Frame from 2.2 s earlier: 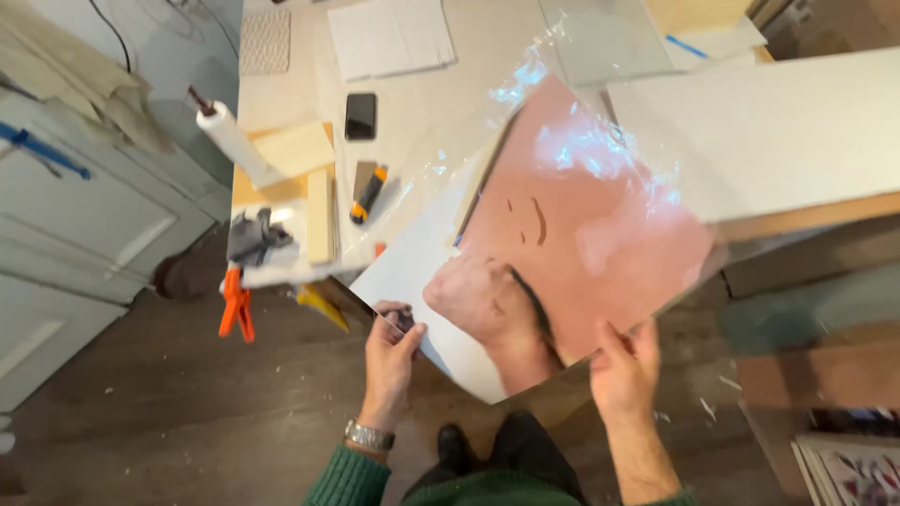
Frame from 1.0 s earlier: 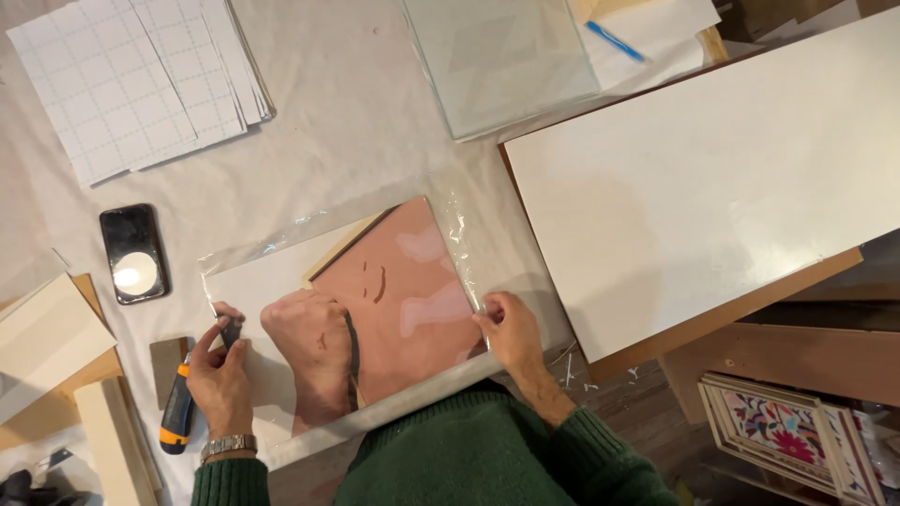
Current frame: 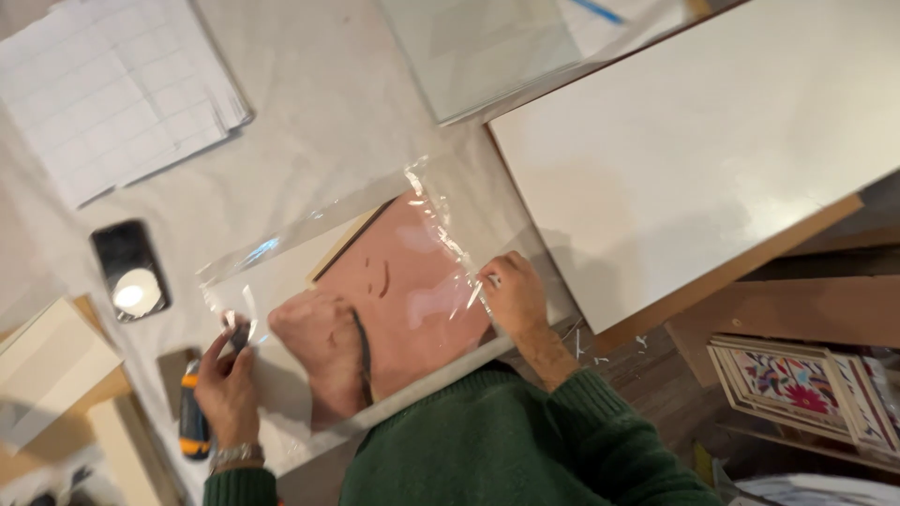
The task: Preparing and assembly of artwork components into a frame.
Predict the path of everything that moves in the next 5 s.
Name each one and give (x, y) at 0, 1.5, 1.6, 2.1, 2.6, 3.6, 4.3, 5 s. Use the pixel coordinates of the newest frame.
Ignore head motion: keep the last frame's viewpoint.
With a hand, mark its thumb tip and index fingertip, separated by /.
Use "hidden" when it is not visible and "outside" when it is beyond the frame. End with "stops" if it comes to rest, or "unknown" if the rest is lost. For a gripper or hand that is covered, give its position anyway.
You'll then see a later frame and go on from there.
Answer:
pink photo print of a fist: (363, 312) (357, 317) (358, 316) (361, 318) (361, 317) (380, 277) (470, 220) (362, 276)
clear plastic sleeve with a white print: (356, 302) (365, 303) (365, 301) (371, 302) (374, 300) (342, 294) (338, 291) (299, 245)
left hand: (248, 352)/(227, 337) (249, 355)/(230, 335) (248, 356)/(229, 336) (249, 355)/(229, 335) (245, 354)/(228, 337) (211, 351)/(195, 338) (214, 352)/(197, 342) (269, 344)/(305, 318)
right hand: (479, 277)/(489, 274) (463, 273)/(462, 254) (465, 269)/(463, 255) (456, 268)/(463, 256) (456, 266)/(463, 259) (473, 224)/(483, 222) (526, 163)/(540, 160) (433, 224)/(433, 216)

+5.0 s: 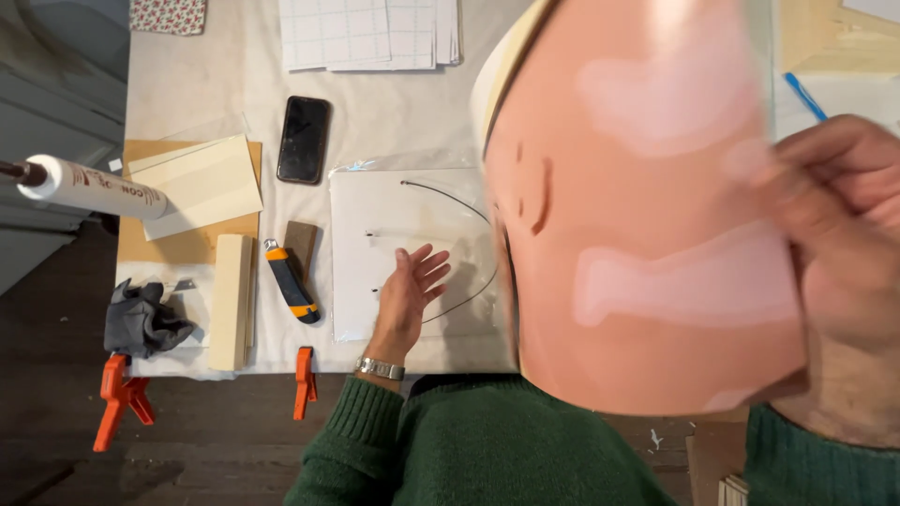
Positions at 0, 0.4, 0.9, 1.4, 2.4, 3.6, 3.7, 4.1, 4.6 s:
pink photo print of a fist: (626, 211) (492, 252) (478, 264) (479, 267) (485, 285) (478, 295) stops
left hand: (400, 251)/(428, 247) (341, 261)/(379, 262) (353, 258)/(361, 260) (366, 350)/(355, 349) (375, 353)/(370, 346) (361, 370)/(361, 352) (360, 372)/(359, 353) (324, 365)/(270, 335) (290, 363)/(217, 335)
right hand: (735, 191)/(736, 185) (631, 233)/(634, 228) (605, 262)/(598, 255) (606, 332)/(605, 326) (594, 346)/(597, 338) (595, 359)/(601, 346) (592, 360)/(598, 349) (601, 363)/(642, 327) (653, 355)/(718, 322)

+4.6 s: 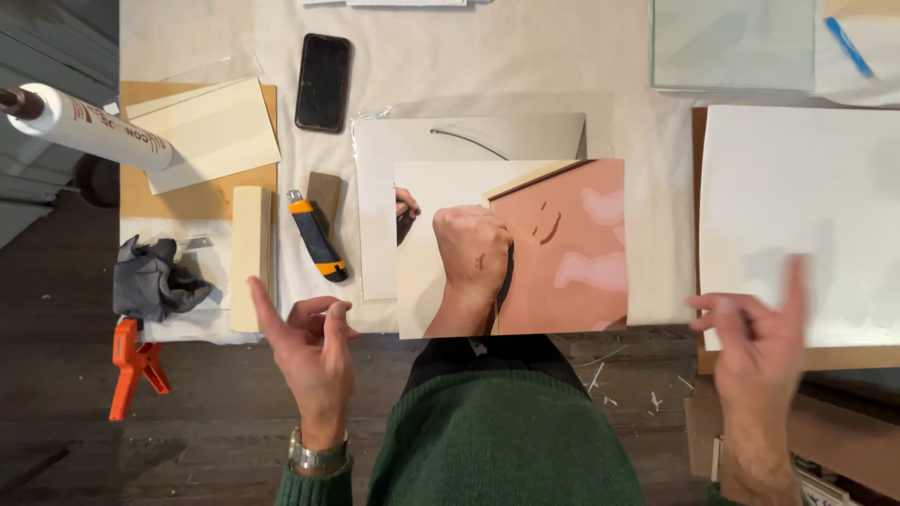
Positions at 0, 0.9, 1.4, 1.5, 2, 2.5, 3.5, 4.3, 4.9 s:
pink photo print of a fist: (510, 249) (510, 249) (510, 249) (512, 250) (508, 253) (507, 257) (476, 255) (452, 227) (452, 227)
left hand: (339, 310)/(258, 280) (398, 352)/(382, 348) (392, 336)/(386, 324) (395, 336)/(390, 322) (398, 333)/(394, 317) (400, 334)/(391, 316) (457, 268)/(444, 271) (576, 263)/(564, 272) (498, 379)/(485, 359)
right hand: (726, 293)/(795, 256) (621, 336)/(644, 325) (633, 324)/(636, 317) (633, 319)/(635, 315) (626, 314)/(630, 318) (626, 315)/(631, 316) (621, 311)/(629, 308) (630, 399)/(633, 400) (659, 462)/(658, 456)

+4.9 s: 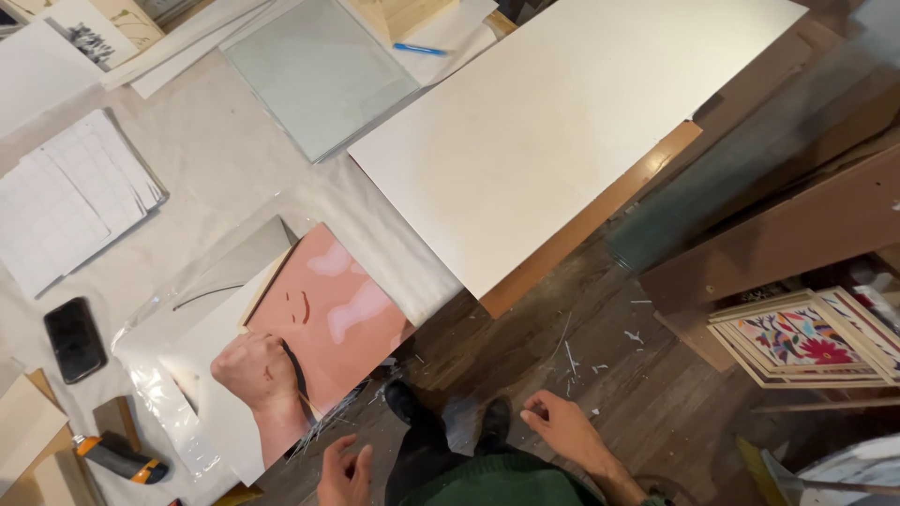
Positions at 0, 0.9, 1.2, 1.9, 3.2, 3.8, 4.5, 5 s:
left hand: (367, 450)/(349, 440) (404, 284)/(399, 273) (423, 301)/(424, 295) (511, 338)/(513, 328) outside outside outside outside
right hand: (524, 414)/(530, 407) (509, 344)/(512, 342) (493, 356)/(496, 356) (618, 390)/(621, 388) outside outside outside outside

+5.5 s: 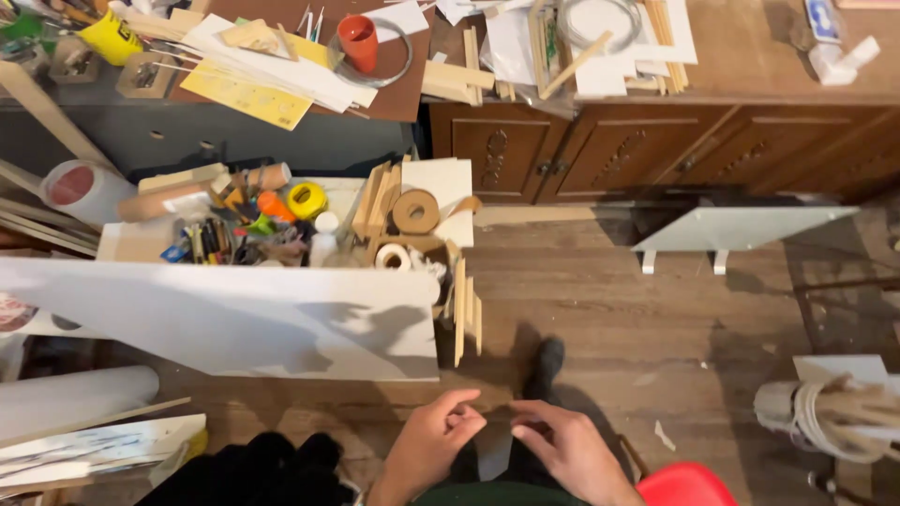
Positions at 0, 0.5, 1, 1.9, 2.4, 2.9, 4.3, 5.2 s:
large brown board: (330, 70) (330, 70) (334, 57) (358, 55) (358, 59) (357, 62) (329, 87) (332, 77)
left hand: (480, 424)/(479, 396) (443, 156)/(433, 153) (391, 119)/(391, 120) (403, 98)/(394, 94) (405, 101)/(395, 95) (404, 102)/(395, 99) (384, 85)/(376, 75) (385, 73)/(380, 65)
right hand: (519, 429)/(516, 401) (529, 176)/(524, 175) (522, 125)/(520, 130) (512, 83)/(509, 71) (507, 75)/(504, 67) (506, 70)/(507, 60) (511, 273)/(507, 273) (522, 263)/(522, 266)

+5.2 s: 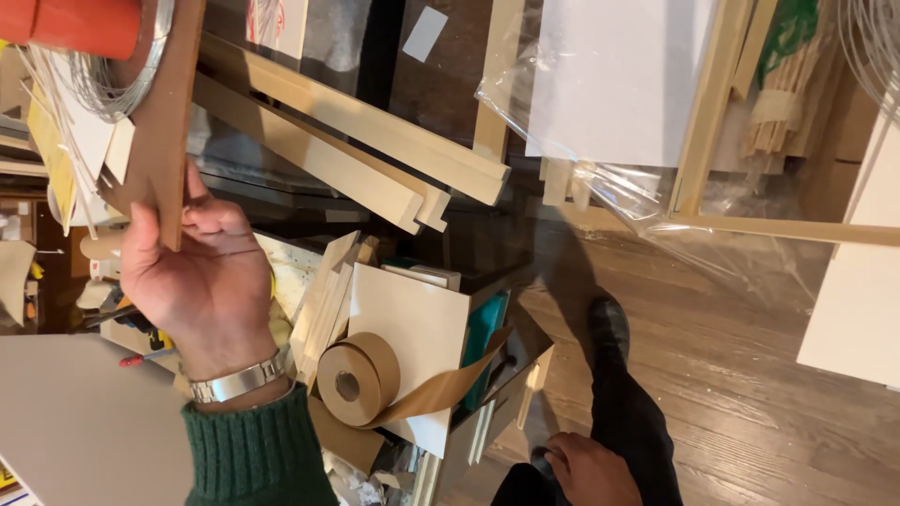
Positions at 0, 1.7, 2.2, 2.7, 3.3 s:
large brown board: (155, 112) outside outside outside hidden
left hand: (129, 204)/(139, 157) (457, 498)/(463, 467) outside outside outside

